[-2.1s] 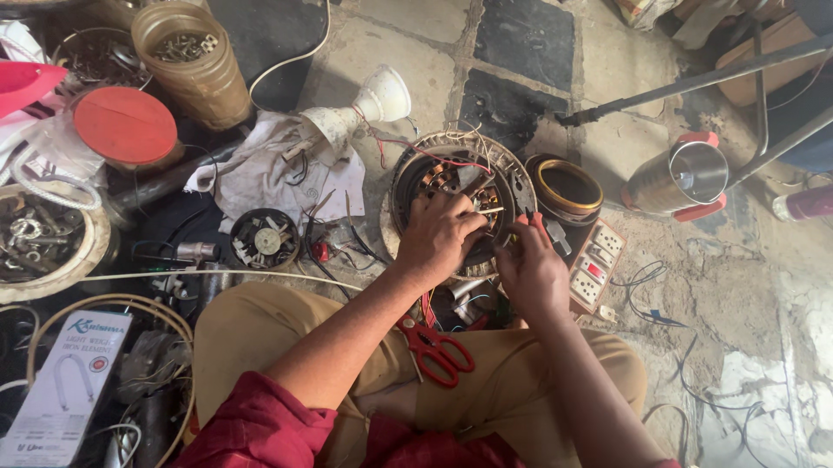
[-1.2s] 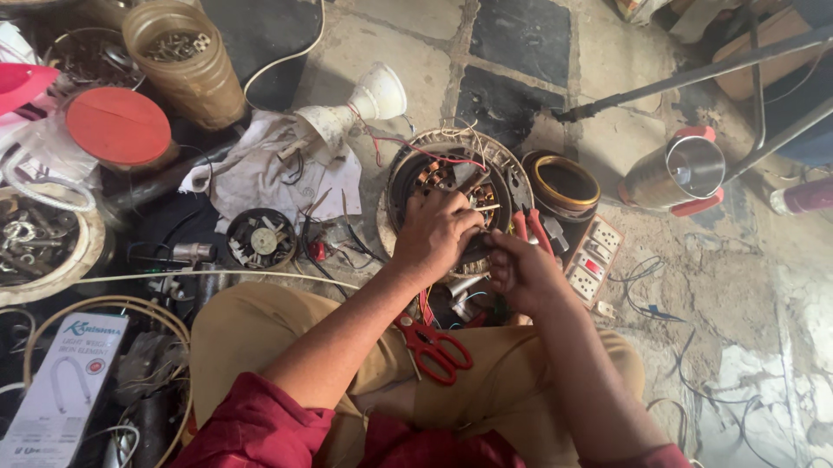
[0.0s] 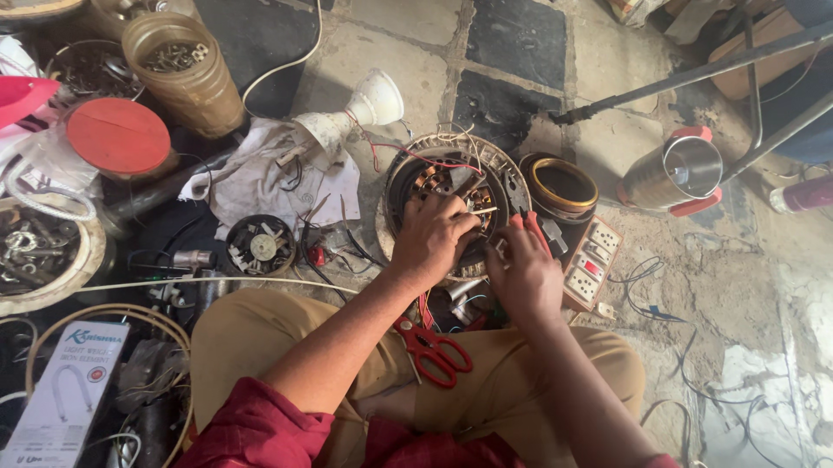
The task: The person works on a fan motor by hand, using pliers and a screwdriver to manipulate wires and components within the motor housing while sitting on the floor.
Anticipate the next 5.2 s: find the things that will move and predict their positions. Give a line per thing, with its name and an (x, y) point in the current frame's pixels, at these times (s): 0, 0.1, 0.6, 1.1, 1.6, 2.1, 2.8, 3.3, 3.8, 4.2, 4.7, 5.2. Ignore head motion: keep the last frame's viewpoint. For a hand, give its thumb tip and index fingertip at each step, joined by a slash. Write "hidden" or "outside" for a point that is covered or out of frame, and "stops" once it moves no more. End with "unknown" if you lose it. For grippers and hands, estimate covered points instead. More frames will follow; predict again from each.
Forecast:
red-handled scissors: (428, 348) (428, 348) (428, 348) (427, 345) (463, 372) (488, 317) (492, 330) (428, 351) stops
left hand: (467, 230)/(476, 222) (465, 233)/(476, 225) (467, 233)/(475, 222) (482, 232)/(481, 224) (483, 247)/(490, 238) (488, 239)/(486, 233) (490, 240)/(488, 230) (475, 241)/(473, 234) (460, 237)/(475, 228) (457, 229)/(473, 220) (462, 229)/(473, 218) (443, 225)/(450, 210)
right hand: (493, 246)/(496, 238) (491, 246)/(499, 238) (494, 247)/(499, 232) (448, 368)/(446, 340) (488, 406)/(497, 396) (485, 319)/(469, 341) (492, 335)/(467, 356) (486, 267)/(496, 248) (490, 247)/(492, 244) (490, 248)/(502, 242) (485, 236)/(499, 238) (488, 236)/(494, 235)

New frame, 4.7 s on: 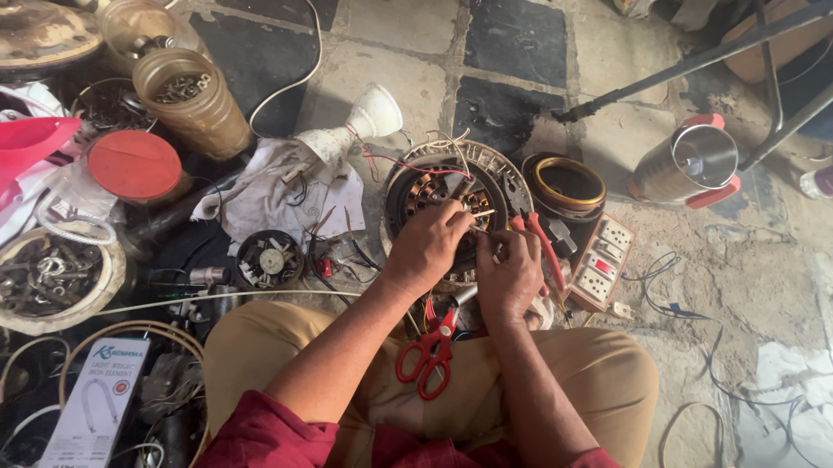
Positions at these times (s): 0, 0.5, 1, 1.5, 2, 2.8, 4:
large red-handled pliers: (534, 233) (534, 233) (534, 233) (534, 233) (534, 233) (516, 229) (467, 269)
thin red wire: (415, 168) (415, 168) (415, 168) (415, 168) (415, 168) (418, 165) (478, 186)
left hand: (458, 229)/(468, 218) (439, 226)/(443, 212) (444, 222)/(447, 204) (413, 233)/(411, 210) outside (443, 194)/(442, 176) (442, 200)/(439, 193)
right hand: (483, 236)/(497, 237) (486, 236)/(492, 234) (461, 236)/(470, 216) (572, 247)/(580, 233) (607, 273)/(606, 258) (530, 277)/(535, 255) (459, 339)/(450, 280)

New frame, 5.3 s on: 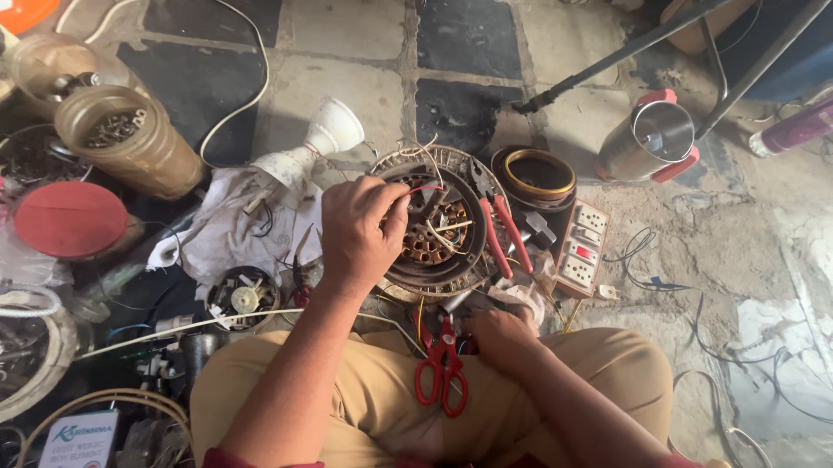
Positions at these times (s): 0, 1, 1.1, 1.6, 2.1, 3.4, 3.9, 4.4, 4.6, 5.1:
small red-handled wire cutters: hidden hidden hidden (491, 423) hidden (455, 254) (432, 237) (439, 265) (449, 254) (421, 234)
thin red wire: (419, 190) (432, 177) (431, 177) (432, 177) (432, 176) (436, 185) (430, 183) hidden hidden hidden
left hand: (407, 199)/(403, 189) (414, 191)/(407, 182) (413, 192)/(407, 183) (412, 190)/(408, 183) (409, 194)/(405, 185) (413, 203)/(406, 196) (403, 203)/(403, 190) (363, 154)/(358, 143) (407, 164)/(419, 150) (400, 174)/(397, 172)
right hand: (483, 348)/(472, 340) (496, 351)/(504, 339) (496, 345)/(494, 330) (508, 397)/(497, 388) (465, 381)/(459, 363) (452, 262)/(439, 256) (426, 250)/(421, 259) (440, 287)/(418, 261) (462, 242)/(412, 239) (431, 223)/(395, 236)

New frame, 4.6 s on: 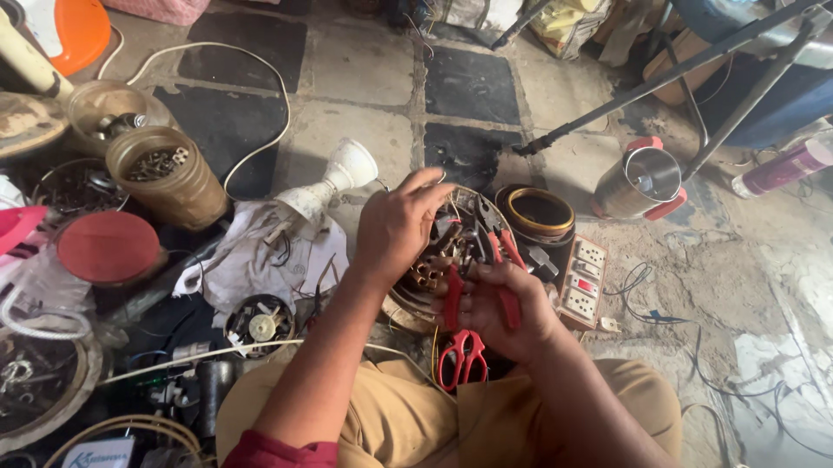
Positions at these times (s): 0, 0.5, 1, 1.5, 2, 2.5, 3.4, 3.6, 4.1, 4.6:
small red-handled wire cutters: (475, 279) (448, 262) (444, 258) (449, 257) (456, 258) (473, 340) (534, 313) (533, 314) (531, 311) (518, 261)
left hand: (438, 199)/(450, 187) (432, 208)/(429, 206) (432, 209)/(430, 206) (433, 226)/(432, 208) (438, 233)/(438, 210) (365, 250)/(368, 238) (450, 192)/(450, 217) (458, 203)/(449, 213) (459, 210)/(449, 214) (460, 212)/(455, 205)
right hand: (487, 268)/(440, 266) (457, 252)/(423, 264) (447, 250)/(421, 255) (444, 256)/(429, 265) (449, 261)/(443, 273) (479, 360)/(464, 317) (523, 331)/(540, 291) (522, 332)/(538, 291) (518, 326)/(539, 289) (505, 275)/(521, 228)

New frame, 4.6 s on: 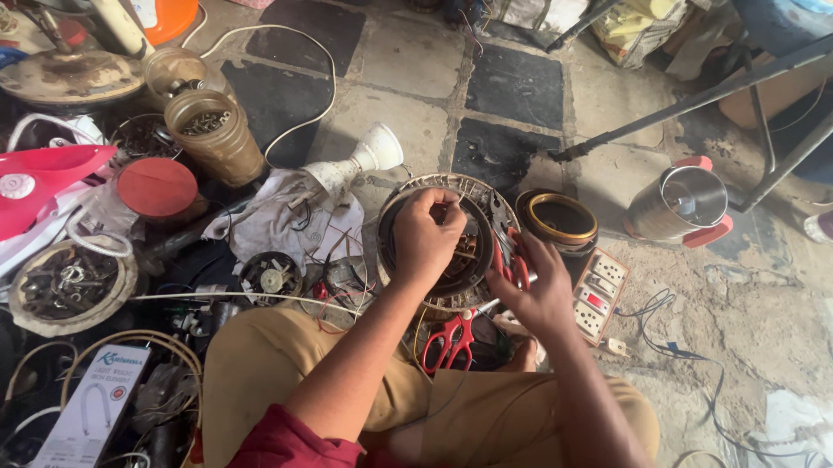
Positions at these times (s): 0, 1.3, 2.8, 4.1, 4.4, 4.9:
small red-handled wire cutters: (510, 263) (485, 232) (549, 295) (486, 229) (485, 231) hidden
right hand: (493, 273)/(520, 231) (479, 250)/(493, 212) (581, 295)/(550, 281) (468, 244)/(498, 208) (471, 246)/(497, 214) (707, 187)/(694, 186)

